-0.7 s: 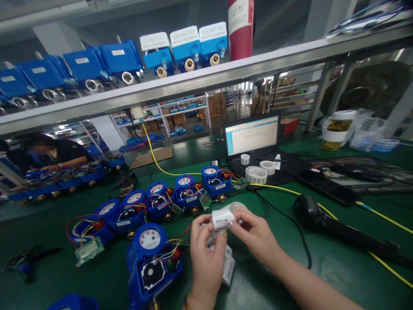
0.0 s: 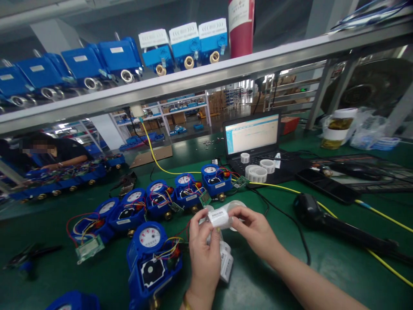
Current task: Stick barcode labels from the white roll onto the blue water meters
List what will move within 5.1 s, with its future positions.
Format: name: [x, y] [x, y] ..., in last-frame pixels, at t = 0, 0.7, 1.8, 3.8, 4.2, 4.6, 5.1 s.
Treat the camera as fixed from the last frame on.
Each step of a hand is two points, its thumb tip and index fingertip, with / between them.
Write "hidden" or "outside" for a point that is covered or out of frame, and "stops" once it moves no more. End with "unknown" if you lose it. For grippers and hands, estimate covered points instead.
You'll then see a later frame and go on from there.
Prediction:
white barcode label roll strip: [222, 230] [223, 233] [223, 240] hidden [208, 278] stops
blue water meter with circuit board: [74, 303] [74, 303] [74, 303] [74, 303] [74, 303] outside outside
small barcode label: hidden hidden hidden hidden [218, 251] outside outside
left hand: [216, 227]/[222, 223] [219, 230]/[226, 225] [221, 236]/[225, 228] outside unknown
right hand: [228, 219]/[227, 220] [229, 219]/[225, 217] [240, 218]/[240, 215] unknown

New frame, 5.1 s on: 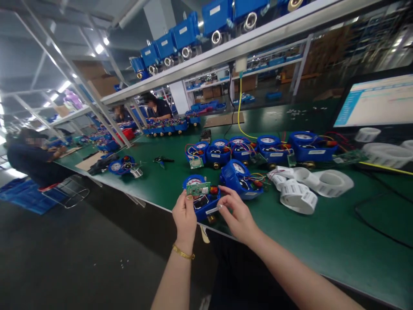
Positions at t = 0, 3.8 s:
blue water meter with circuit board: [201, 196] [209, 175]

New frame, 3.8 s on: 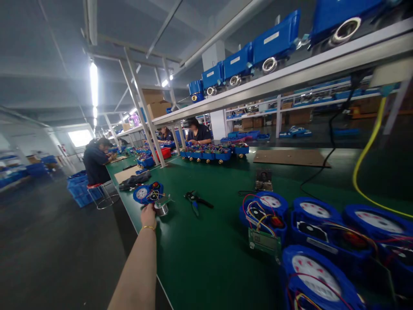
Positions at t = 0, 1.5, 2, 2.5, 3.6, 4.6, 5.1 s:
blue water meter with circuit board: hidden [121, 192] [150, 237] outside outside outside outside

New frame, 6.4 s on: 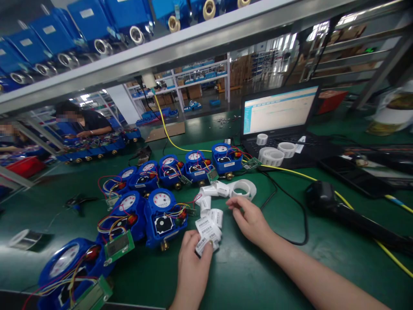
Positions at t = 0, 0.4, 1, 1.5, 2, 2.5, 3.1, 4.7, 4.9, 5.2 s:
small barcode label: hidden hidden hidden hidden hidden hidden hidden [215, 215] [215, 217] [227, 207]
left hand: [209, 241]/[212, 238] [210, 247]/[211, 250] [203, 242]/[198, 235] [205, 245]/[198, 236] [204, 254]/[201, 241] [211, 233]/[210, 229] [205, 213]/[210, 220] [205, 214]/[215, 220] [205, 214]/[214, 220] [205, 224]/[211, 219]
right hand: [236, 210]/[227, 206] [231, 209]/[222, 198] [220, 223]/[214, 219] [226, 214]/[217, 198] [216, 210]/[212, 199] [221, 211]/[221, 205] [225, 212]/[218, 207] [224, 226]/[221, 214] [225, 224]/[224, 218] [232, 208]/[232, 206]

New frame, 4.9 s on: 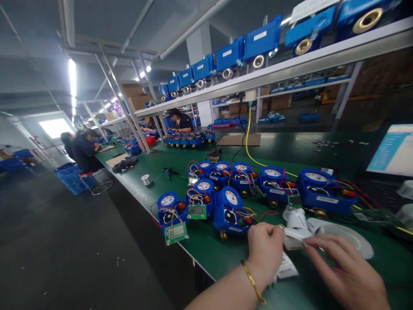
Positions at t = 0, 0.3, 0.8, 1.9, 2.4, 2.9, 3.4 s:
white barcode label roll strip: [294, 236] [292, 232] [280, 245] stops
small barcode label: [296, 234] [315, 234] [289, 235] [175, 223] [178, 219] [176, 219] hidden
left hand: [280, 224]/[289, 238] [282, 233]/[287, 234] [177, 247]/[171, 220] [158, 214]/[157, 206] stops
right hand: [310, 248]/[307, 242] [327, 239]/[324, 238] [299, 240]/[296, 241] [182, 221]/[182, 225] [184, 217]/[183, 221] [180, 219]/[182, 219] [183, 215]/[186, 207]

